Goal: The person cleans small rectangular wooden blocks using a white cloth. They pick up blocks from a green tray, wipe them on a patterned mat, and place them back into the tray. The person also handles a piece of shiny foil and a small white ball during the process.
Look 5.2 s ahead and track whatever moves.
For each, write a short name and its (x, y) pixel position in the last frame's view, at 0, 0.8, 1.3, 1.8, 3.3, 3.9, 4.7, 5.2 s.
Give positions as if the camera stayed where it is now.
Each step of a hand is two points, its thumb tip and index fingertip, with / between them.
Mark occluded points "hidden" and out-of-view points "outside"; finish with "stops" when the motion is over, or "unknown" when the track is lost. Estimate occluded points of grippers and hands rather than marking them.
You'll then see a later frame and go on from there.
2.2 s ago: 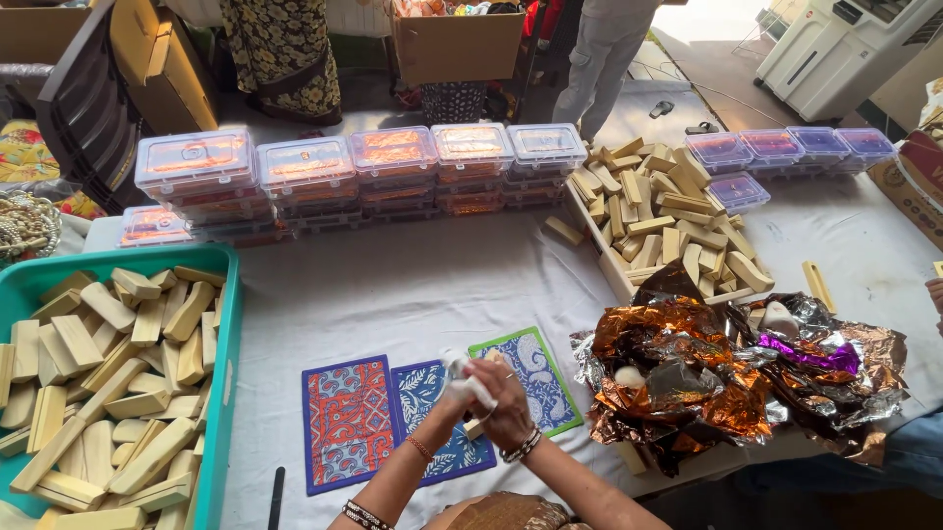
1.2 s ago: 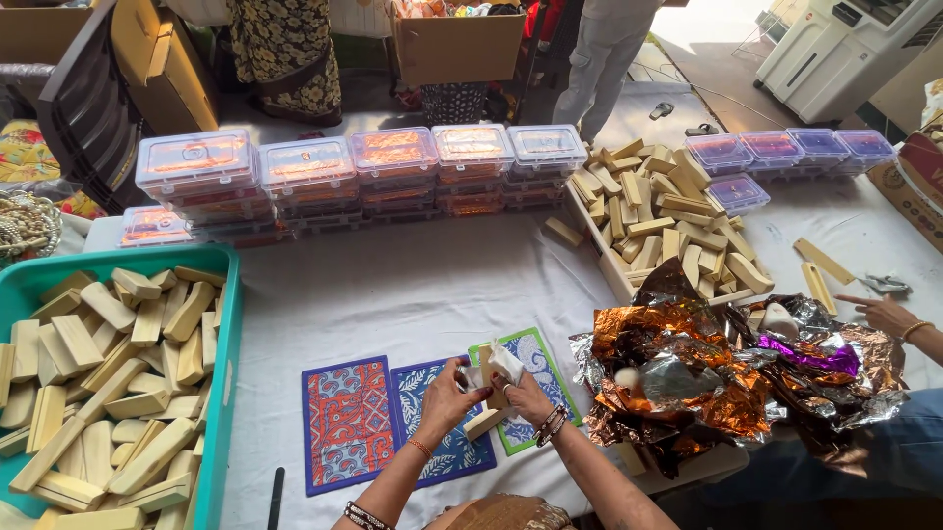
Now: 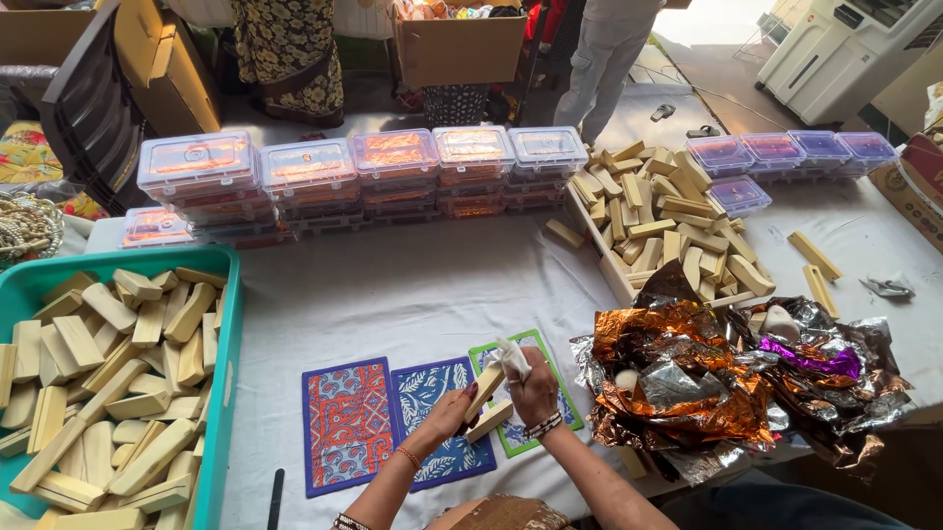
white cloth: (513, 358) (526, 390) (523, 395) (526, 396) (555, 369) stops
small wooden block: (485, 389) (452, 387) (453, 401) (453, 401) (456, 402) (445, 345) (477, 393) (482, 407)
small wooden block: (489, 421) (489, 421) (489, 421) (489, 421) (516, 426) (532, 356) (517, 383) (512, 394)
left hand: (475, 386)/(480, 412) (452, 393)/(442, 387) (453, 412)/(442, 394) (455, 413)/(443, 395) (454, 419)/(438, 403) (433, 359)/(448, 365) (499, 405)/(483, 414) (485, 421)/(461, 387)
right hand: (504, 362)/(508, 358) (533, 414)/(533, 377) (534, 415)/(532, 376) (544, 417)/(535, 378) (509, 423)/(497, 405) (517, 358)/(519, 352) (503, 396)/(493, 375) (495, 405)/(489, 387)

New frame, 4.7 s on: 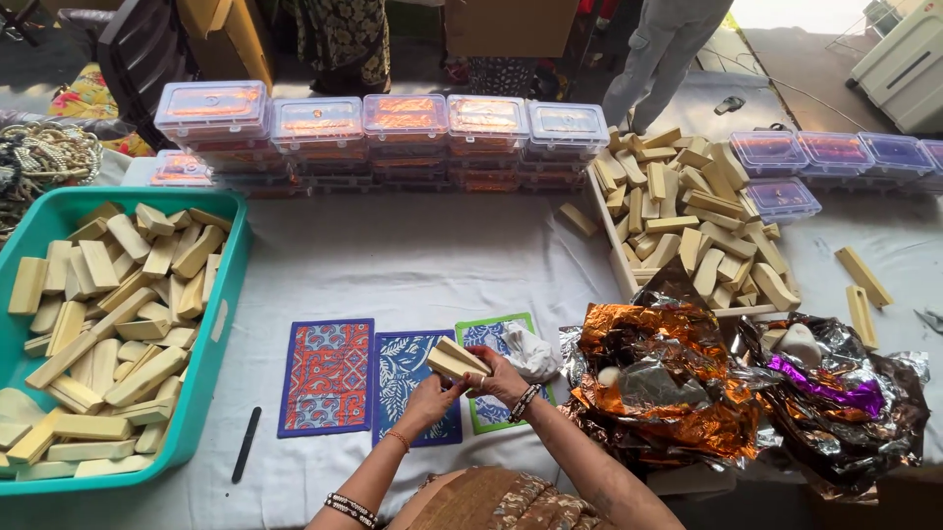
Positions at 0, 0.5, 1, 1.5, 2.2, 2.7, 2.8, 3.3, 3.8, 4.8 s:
small wooden block: (449, 367) (450, 380) (461, 381) stops
small wooden block: (463, 356) (459, 371) (464, 373) stops
left hand: (467, 381)/(454, 388) (449, 394)/(433, 357) (453, 393)/(452, 363) stops
right hand: (467, 372)/(465, 351) (463, 380)/(462, 362) (468, 396)/(461, 360) (472, 393)/(464, 359) (672, 348)/(673, 332) (686, 348)/(698, 333) (674, 349)/(690, 330) (696, 345)/(694, 336) (701, 353)/(701, 344) (719, 335)/(727, 329)

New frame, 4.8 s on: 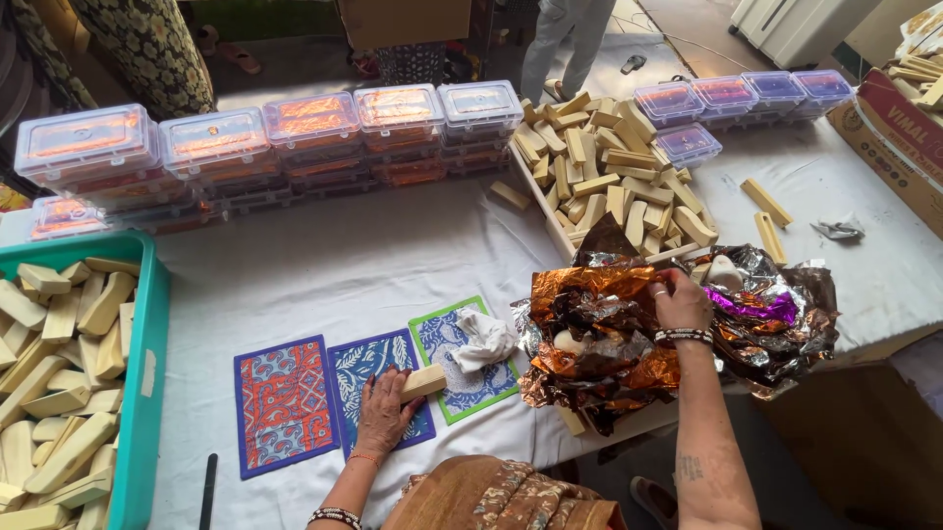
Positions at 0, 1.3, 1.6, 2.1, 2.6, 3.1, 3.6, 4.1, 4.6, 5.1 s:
small wooden block: (423, 386) (384, 350) (397, 365) (401, 369) (393, 385) (388, 384) (410, 379) (415, 370) stops
small wooden block: (424, 377) (378, 345) (393, 358) (399, 362) (391, 380) (386, 376) (412, 372) (419, 363) stops
orange and silver foil sheet: (611, 284) (406, 358) (408, 375) (411, 393) (398, 393) (401, 399) (394, 395) (387, 385) (390, 383) (381, 368)
left hand: (420, 398)/(406, 370) (385, 361)/(366, 352) (396, 378)/(375, 360) (398, 383)/(380, 363) (401, 396)/(386, 366) (402, 419)/(364, 370) (394, 424)/(375, 383) (413, 436)/(410, 411) (395, 442)/(416, 425) (364, 396)/(373, 397)
right hand: (653, 285)/(659, 278) (414, 420)/(387, 400) (433, 417)/(424, 401) (436, 446)/(443, 431) (411, 390)/(389, 366) (405, 391)/(396, 360) (420, 394)/(422, 360) (423, 389)/(431, 357) stops

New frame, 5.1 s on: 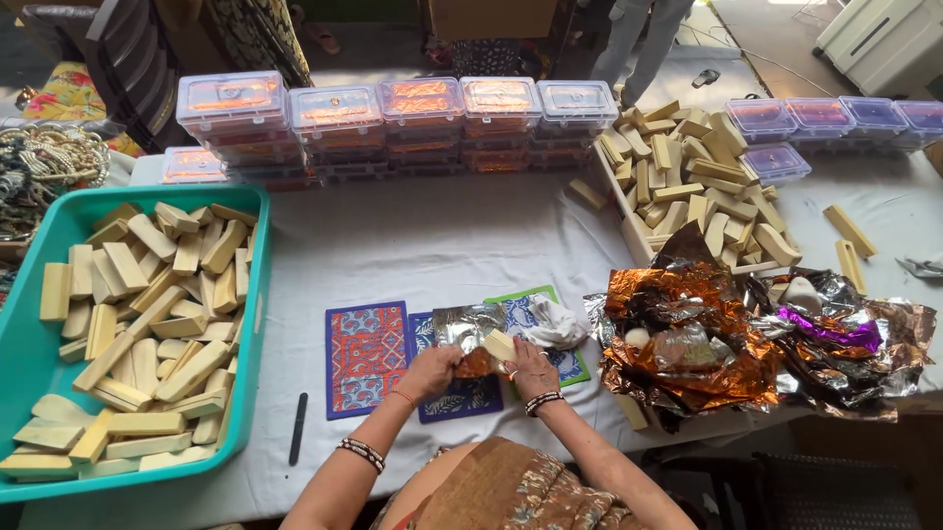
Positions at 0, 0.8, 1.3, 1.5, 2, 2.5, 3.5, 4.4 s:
small wooden block: (500, 347) (502, 326) (508, 338) (519, 324) (463, 326) (459, 348) (460, 342) hidden
small wooden block: (504, 342) (507, 321) (513, 333) (525, 321) (467, 321) (460, 340) hidden hidden
orange and silver foil sheet: (469, 339) (471, 343) (469, 331) (451, 302) (468, 306) stops
left hand: (452, 362)/(459, 364) (493, 404)/(480, 398) (477, 393)/(480, 363) (464, 346)/(474, 318) (491, 385)/(483, 346) (455, 389)/(459, 365) (452, 340)/(452, 333) (472, 342)/(473, 335)
right hand: (509, 365)/(515, 337) (507, 342)/(516, 319) (513, 353)/(523, 330) (523, 337)/(534, 318) (470, 336)/(472, 315) (475, 354)/(468, 332) (476, 343)/(469, 335) (484, 338)/(479, 324)

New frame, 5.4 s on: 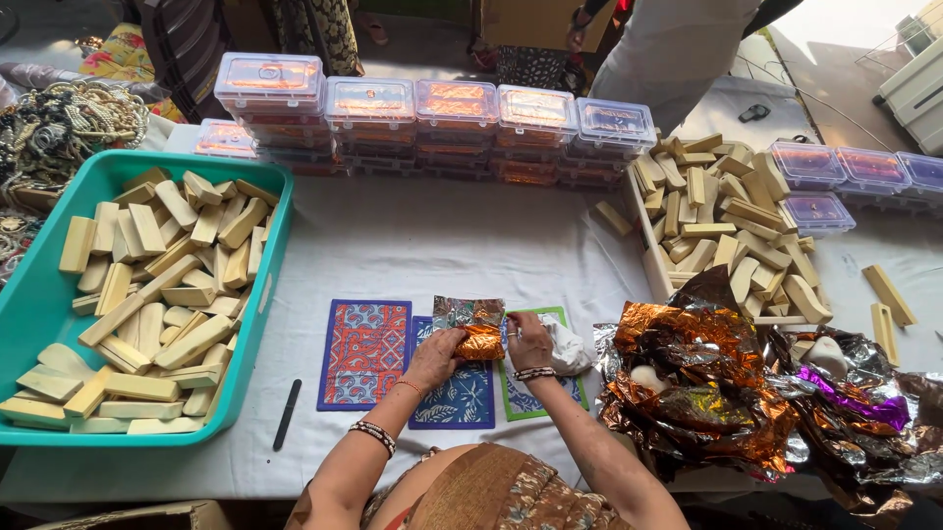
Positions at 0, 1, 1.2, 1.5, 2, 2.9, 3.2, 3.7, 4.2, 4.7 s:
orange and silver foil sheet: (471, 330) (466, 341) (466, 343) (467, 345) (468, 344) (468, 344) (469, 350) (468, 356) (493, 327) (483, 315)
left hand: (458, 361)/(463, 331) (456, 369)/(456, 345) (453, 371)/(455, 344) (448, 359)/(452, 333) (456, 351)/(454, 336) (459, 368)/(459, 334) (456, 362)/(460, 335) (458, 364)/(456, 345) (465, 332)/(473, 307) (479, 321)/(479, 307)
right hand: (509, 321)/(511, 314) (480, 369)/(480, 344) (481, 366)/(478, 345) (485, 352)/(481, 338) (488, 349)/(481, 334) (479, 362)/(478, 333) (484, 365)/(478, 336) (481, 371)/(479, 348) (509, 335)/(496, 335) (507, 334)/(498, 316)

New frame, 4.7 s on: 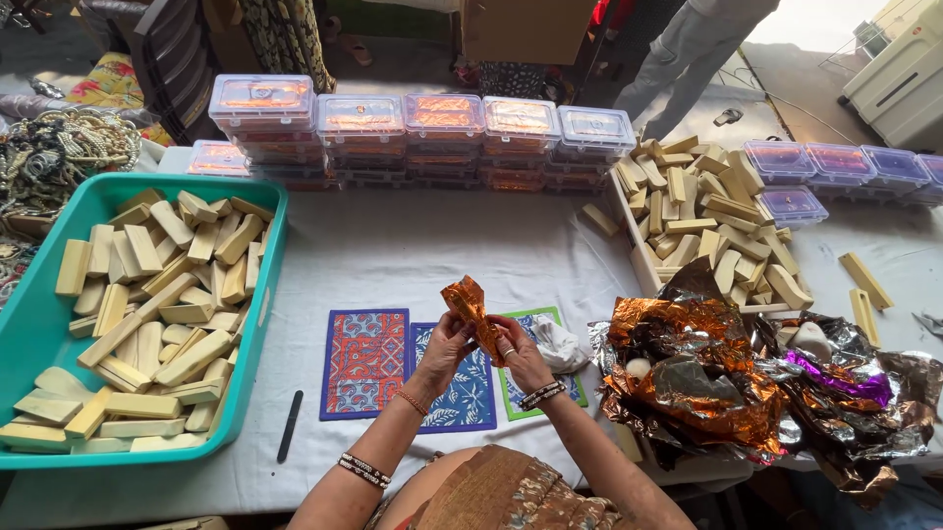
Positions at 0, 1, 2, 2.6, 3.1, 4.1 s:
white cloth: (558, 346) (558, 346) (558, 346) (558, 346) (558, 346) (529, 329)
orange and silver foil sheet: (474, 318) (471, 342) (594, 245) (614, 263) (617, 258) (621, 269)
left hand: (471, 324)/(470, 311) (454, 328)/(457, 318) (442, 378)/(436, 350) stops
right hand: (499, 335)/(490, 319) (492, 363)/(485, 337) (600, 260)/(605, 251) (625, 275)/(629, 279) (614, 271)/(643, 278) (541, 344)/(534, 336)

